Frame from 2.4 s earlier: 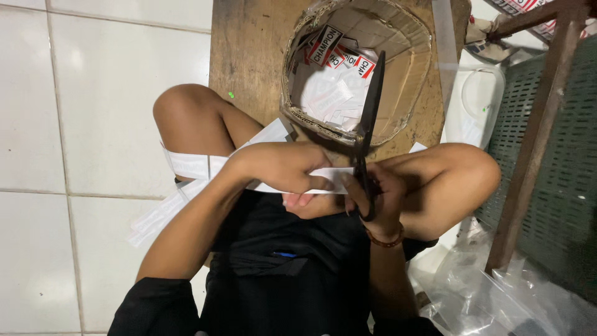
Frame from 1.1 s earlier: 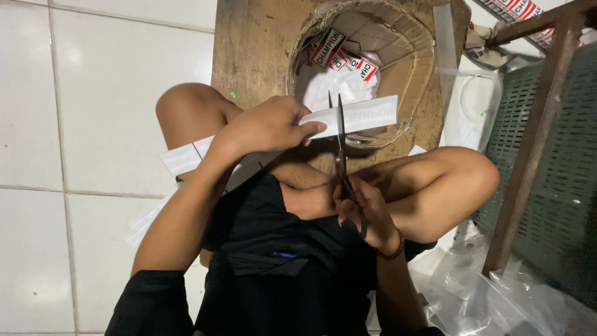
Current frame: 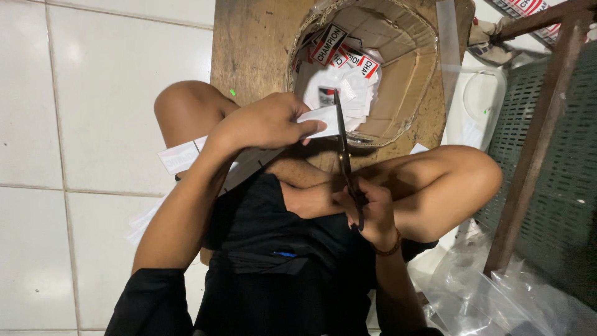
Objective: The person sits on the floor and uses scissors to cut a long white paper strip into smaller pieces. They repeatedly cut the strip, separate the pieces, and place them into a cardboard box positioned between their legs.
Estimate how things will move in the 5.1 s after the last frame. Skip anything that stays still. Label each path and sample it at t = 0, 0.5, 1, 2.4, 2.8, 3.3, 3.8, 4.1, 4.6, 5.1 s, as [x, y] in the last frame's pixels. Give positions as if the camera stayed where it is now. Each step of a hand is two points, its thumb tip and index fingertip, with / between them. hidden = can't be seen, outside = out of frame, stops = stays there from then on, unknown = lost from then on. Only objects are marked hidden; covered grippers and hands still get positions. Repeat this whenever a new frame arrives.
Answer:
black scissors: [345, 161] [378, 134] [395, 150] [348, 166] [347, 166] [347, 164] [347, 161] [347, 157] [351, 164] [346, 157]
white Champion label strip: [298, 129] [303, 170] [304, 132] [325, 119] [326, 121] [326, 120] [319, 123] [321, 122] [318, 126] [316, 131]
left hand: [318, 127]/[304, 146] [332, 173]/[314, 188] [307, 137]/[291, 154] [332, 122]/[326, 138] [331, 123]/[325, 139] [329, 124]/[324, 140] [330, 122]/[323, 140] [331, 125]/[323, 142] [329, 119]/[321, 143] [330, 126]/[321, 147]
right hand: [338, 192]/[344, 206] [349, 164]/[354, 183] [368, 182]/[368, 178] [345, 199]/[335, 200] [344, 200]/[333, 196] [334, 195]/[340, 214] [340, 194]/[348, 207] [338, 190]/[346, 203] [340, 192]/[344, 212] [341, 188]/[340, 202]

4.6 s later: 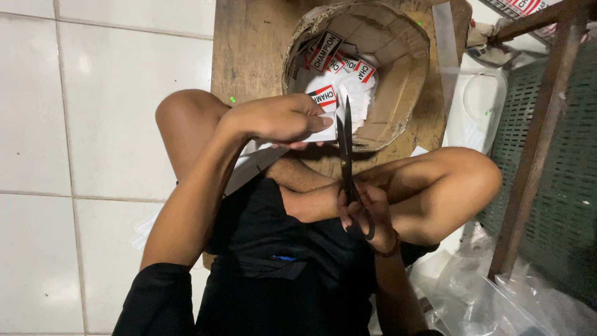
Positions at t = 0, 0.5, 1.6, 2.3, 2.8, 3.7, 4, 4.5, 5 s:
black scissors: [347, 168] [343, 160] [382, 130] [353, 177] [364, 155] [381, 119] [378, 131] [379, 137] [375, 153]
white Champion label strip: [312, 131] [310, 135] [325, 169] [345, 113] [369, 101] [381, 66] [382, 67] [383, 66] [376, 66]
left hand: [323, 124]/[315, 147] [324, 131]/[316, 151] [322, 174]/[310, 189] [331, 120]/[318, 136] [348, 113]/[334, 131] [355, 75]/[329, 86] [356, 73]/[334, 89] [355, 77]/[330, 94] [353, 80]/[321, 90]
right hand: [336, 196]/[341, 216] [338, 192]/[338, 206] [353, 160]/[359, 170] [348, 210]/[341, 203] [358, 190]/[355, 188] [391, 136]/[377, 168] [396, 152]/[371, 175] [396, 159]/[374, 180] [378, 183]/[380, 195]

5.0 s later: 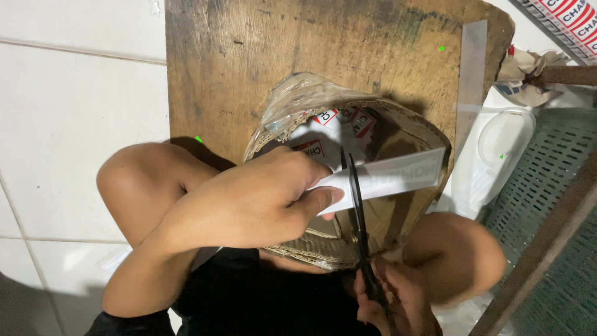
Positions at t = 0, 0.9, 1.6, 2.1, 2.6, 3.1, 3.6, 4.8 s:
black scissors: [361, 243] [399, 191] [403, 266] [347, 264] [341, 263] [341, 259] [342, 259] [375, 238]
white Champion label strip: [368, 180] [355, 257] [342, 175] [356, 192] [357, 196] [360, 195] [358, 192] [311, 174]
left hand: [336, 193]/[292, 209] [334, 260]/[313, 265] [307, 184]/[285, 207] [320, 196]/[289, 210] [323, 201]/[287, 215] [322, 201]/[295, 215] [321, 199]/[277, 216] [277, 224]/[287, 177]
right hand: [358, 301]/[360, 295] [377, 251]/[399, 245] [422, 312]/[376, 304] [355, 312]/[339, 301] outside/[337, 297] outside/[338, 298] [339, 311]/[343, 307] [364, 280]/[366, 286]

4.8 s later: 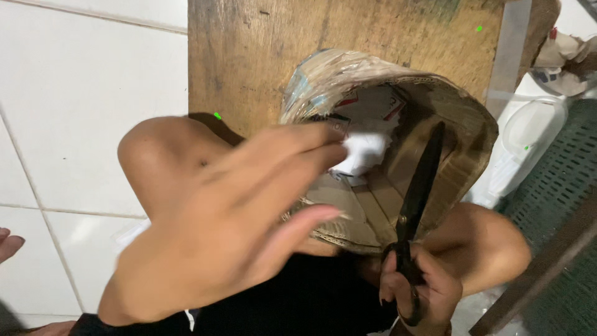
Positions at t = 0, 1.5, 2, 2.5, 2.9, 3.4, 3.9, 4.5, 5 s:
black scissors: [408, 224] [451, 165] stops
long white label strip with translucent edge: hidden [237, 183] [331, 247] [284, 235] [262, 261] [250, 236] [252, 286] [336, 256] [322, 258]
long white Champion label strip: hidden [197, 173] [297, 241] [229, 178] [270, 227] [186, 183] [153, 212] [182, 213] [191, 213]
left hand: [321, 204]/[330, 156] [209, 200]/[208, 203] [315, 259]/[295, 253] [226, 181]/[241, 183] [268, 227]/[262, 221] [175, 140]/[176, 146] [91, 82]/[58, 71] [287, 287]/[279, 217] [186, 226]/[160, 197]
right hand: [389, 266]/[388, 272] [445, 241]/[470, 235] [372, 246]/[387, 213] [364, 219]/[387, 207] [334, 260]/[325, 255] [346, 241]/[356, 240] outside [509, 274]/[509, 289] [488, 264]/[447, 259]

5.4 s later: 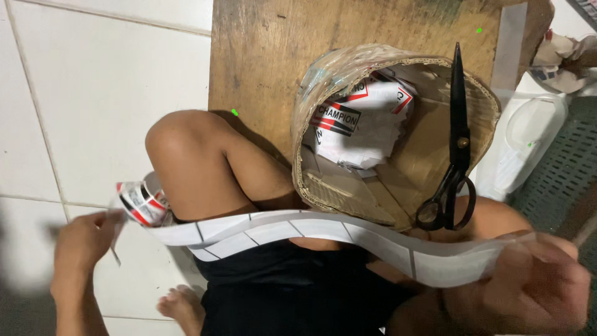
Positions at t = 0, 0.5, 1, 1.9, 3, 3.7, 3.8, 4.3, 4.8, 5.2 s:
long white label strip with translucent edge: [336, 229] [346, 225] [418, 220] [380, 243] [379, 248] [375, 270] [374, 273] [378, 288] [362, 299] [350, 280]
left hand: [118, 212]/[116, 224] [167, 226]/[140, 258] [434, 253]/[413, 228] [396, 262]/[391, 276] [393, 257]/[394, 276] [383, 267]/[371, 277] [380, 271]/[371, 282] [377, 286]/[350, 296] [378, 309]/[379, 324] [362, 276]/[369, 290]
right hand: [526, 242]/[522, 257] [531, 229]/[540, 227] [496, 211]/[497, 219] [463, 187]/[478, 187] [461, 194]/[473, 200] [476, 226]/[490, 222] [472, 226]/[486, 225] [464, 241]/[470, 240] [447, 233]/[448, 238] [450, 216]/[458, 220]

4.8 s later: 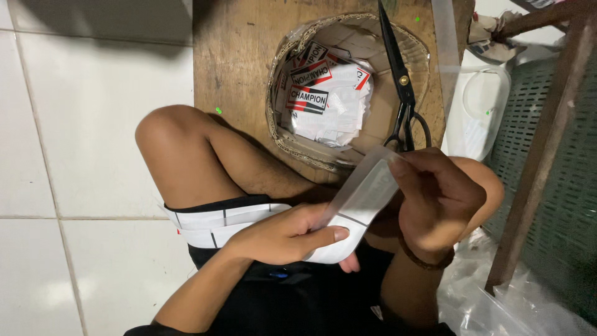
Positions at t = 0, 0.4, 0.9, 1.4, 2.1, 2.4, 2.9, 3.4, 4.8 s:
black scissors: [403, 80] [403, 80] [403, 80] [403, 80] [403, 80] [403, 80] [403, 80] [407, 93] [357, 183]
long white label strip with translucent edge: [336, 233] [326, 224] [327, 229] [324, 230] [329, 229] [328, 232] [304, 183] [305, 143] [305, 161]
left hand: [348, 234]/[355, 257] [335, 216]/[347, 236] [337, 216]/[349, 245] [335, 222]/[335, 233] [330, 219]/[325, 225] [333, 226]/[320, 236] [313, 168]/[307, 195] [313, 131]/[313, 154] [334, 151]/[323, 173]
right hand: [397, 158]/[401, 166] [399, 148]/[408, 152] [402, 153]/[411, 159] [403, 156]/[413, 158] [408, 162]/[419, 161] [405, 160]/[417, 162] [426, 136]/[429, 126] [405, 144]/[418, 134] [371, 239]/[363, 238]

